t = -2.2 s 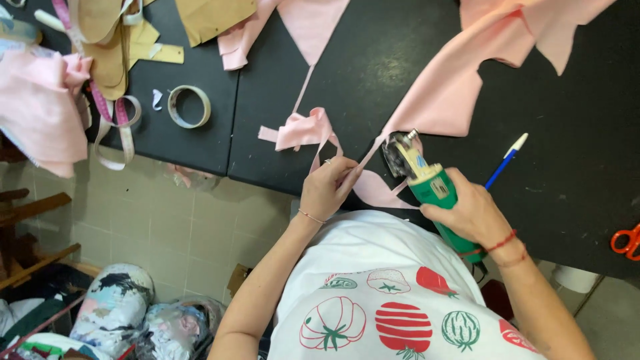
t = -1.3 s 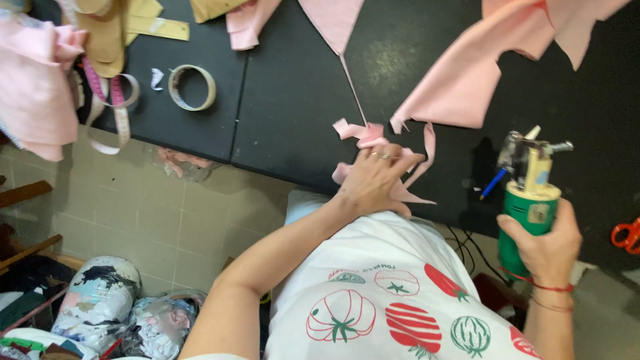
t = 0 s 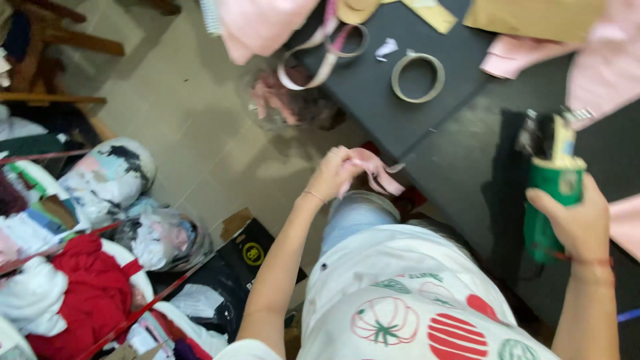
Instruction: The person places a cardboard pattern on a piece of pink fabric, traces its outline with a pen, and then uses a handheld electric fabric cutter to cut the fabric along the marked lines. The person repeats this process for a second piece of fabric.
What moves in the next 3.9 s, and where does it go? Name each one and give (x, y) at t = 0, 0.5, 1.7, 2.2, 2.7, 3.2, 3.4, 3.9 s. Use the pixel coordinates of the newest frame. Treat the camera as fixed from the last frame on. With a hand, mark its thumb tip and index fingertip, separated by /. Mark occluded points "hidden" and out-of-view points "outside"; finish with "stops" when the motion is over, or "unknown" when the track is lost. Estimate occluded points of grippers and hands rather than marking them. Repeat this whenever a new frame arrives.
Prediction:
green electric fabric cutter: (554, 182) (533, 222) outside stops
large pink fabric piece: (605, 70) (605, 70) outside outside outside outside outside outside
left hand: (365, 163)/(362, 170) (319, 151)/(311, 124) outside outside outside (615, 4)/outside (546, 94)/(551, 67) (556, 112)/(532, 120)
right hand: (534, 192)/(556, 181) (519, 237)/(554, 233) outside outside outside outside outside outside

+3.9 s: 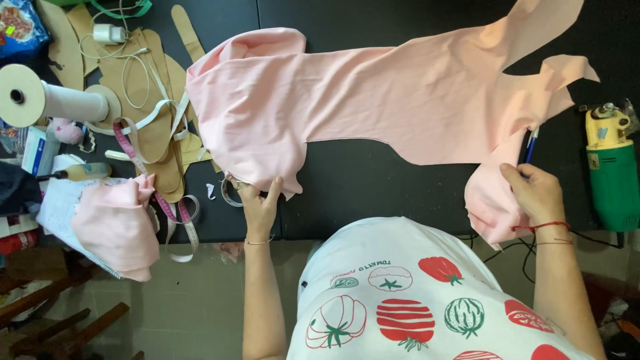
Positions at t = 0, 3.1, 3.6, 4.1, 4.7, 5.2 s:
large pink fabric piece: (390, 95) (448, 56) (436, 76) (440, 127) (423, 135) (408, 140)
left hand: (280, 176)/(283, 184) (199, 85)/(218, 70) (228, 132)/(221, 116) (267, 204)/(248, 199) (268, 198)/(265, 206) (273, 207)/(272, 210)

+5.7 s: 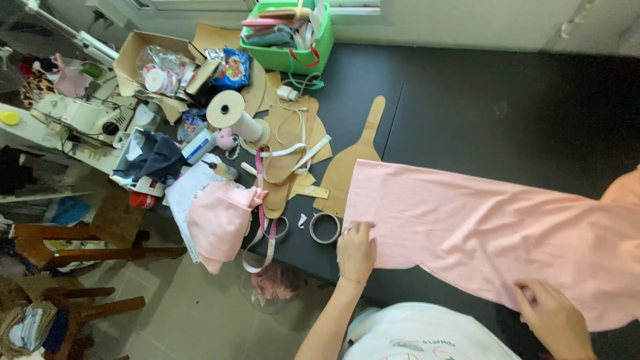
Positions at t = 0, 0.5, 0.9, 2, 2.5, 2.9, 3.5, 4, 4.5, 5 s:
large pink fabric piece: (510, 238) (529, 239) (537, 239) (522, 239) (499, 217) (499, 220) (493, 210) stops
bottle-shaped cardboard pattern: (350, 165) (350, 165) (350, 165) (350, 165) (350, 165) (350, 165) (345, 161) (416, 218) stops
left hand: (371, 239)/(373, 225) (431, 208)/(430, 184) (401, 185)/(397, 165) (402, 184)/(399, 164) (388, 176)/(397, 161) (389, 192)/(384, 173) (329, 154)/(323, 155) (401, 191)/(403, 186) (399, 241)/(412, 236) (413, 245)/(408, 219)
right hand: (516, 296)/(516, 287) (469, 241)/(486, 219) (559, 292)/(572, 293) (530, 194)/(540, 187) (521, 180)/(519, 180) (436, 226)/(453, 198) (422, 243)/(412, 234) (487, 236)/(492, 198) (471, 231)/(475, 229) (477, 233)/(485, 228)

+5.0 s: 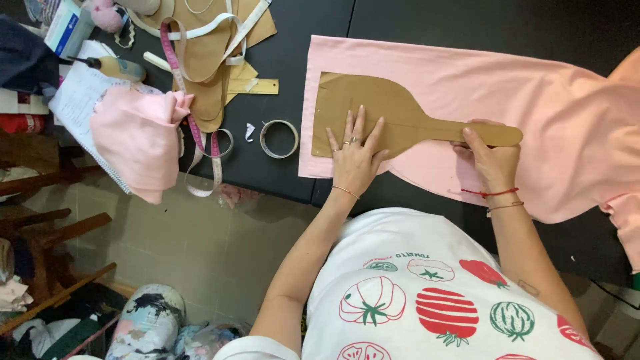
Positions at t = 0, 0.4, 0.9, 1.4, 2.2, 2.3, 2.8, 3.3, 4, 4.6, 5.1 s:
large pink fabric piece: (500, 100) (500, 100) (475, 98) (550, 134) (550, 134) (550, 134) (550, 134) (550, 134) (550, 134) (563, 141) (576, 140)
left hand: (388, 150)/(384, 119) (369, 149)/(382, 123) (357, 170)/(353, 175) (358, 151)/(368, 146) (390, 129)/(389, 102) (389, 129)/(387, 102) (390, 127)/(372, 90) (395, 133)/(380, 96) (406, 136)/(393, 103) stops
right hand: (466, 130)/(475, 122) (477, 133)/(484, 131) (476, 133)/(487, 133) (477, 134)/(485, 135) (500, 133)/(522, 118) (482, 133)/(498, 116) (458, 143)/(485, 115) (484, 173)/(523, 147) outside outside outside

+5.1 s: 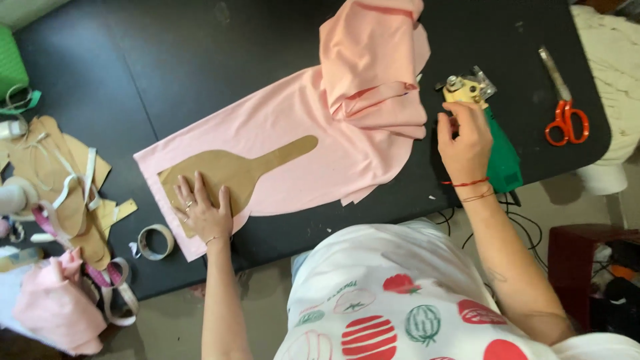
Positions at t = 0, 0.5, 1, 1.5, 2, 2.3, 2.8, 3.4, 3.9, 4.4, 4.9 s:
large pink fabric piece: (325, 125) (340, 124) (357, 93) stops
blue pen with white cap: hidden hidden hidden (281, 182) (160, 222) (164, 193) (84, 235) (59, 194) (71, 190) (187, 167) (247, 155)
left hand: (227, 188)/(199, 172) (223, 193)/(194, 178) (204, 205)/(176, 189) (212, 198)/(182, 183) (225, 207)/(186, 191) (227, 205)/(191, 186) (243, 210)/(241, 199) (205, 214)/(198, 193) (209, 200)/(166, 176) (211, 201)/(172, 173) (255, 168)/(258, 167)
right hand: (437, 114)/(437, 105) (413, 108)/(401, 91) unknown

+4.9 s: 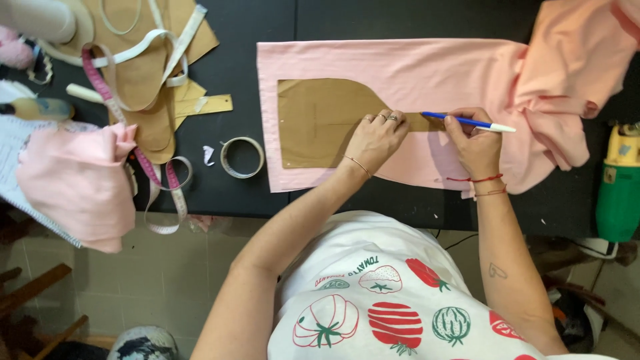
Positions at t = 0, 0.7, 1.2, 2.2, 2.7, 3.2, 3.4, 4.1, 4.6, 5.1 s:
green electric fabric cutter: (620, 182) (620, 182) (620, 182) hidden hidden (608, 177) (607, 170) (398, 249) (290, 249) (271, 234)
bottle-shaped cardboard pattern: (342, 120) (342, 120) (342, 120) (342, 120) (354, 121) (345, 100) hidden hidden hidden hidden
blue pen with white cap: (468, 122) (496, 158) (403, 163) (314, 164) (440, 135) (486, 162) (486, 162) (486, 162) hidden hidden
left hand: (398, 126)/(402, 127) (446, 121)/(471, 129) (444, 119)/(474, 124) (283, 166)/(287, 167) (299, 168)/(315, 161) (307, 129)/(323, 123) (270, 107)/(301, 90) (269, 157)/(278, 154) (262, 189)/(259, 189) (259, 189)/(257, 189)
right hand: (449, 117)/(454, 112) (489, 145)/(496, 141) (410, 151)/(408, 150) (302, 172)/(297, 166) (424, 142)/(424, 144) (589, 186)/(599, 195) (583, 178)/(596, 190) (386, 251)/(395, 244) (277, 254)/(315, 243) (260, 231)/(299, 230)

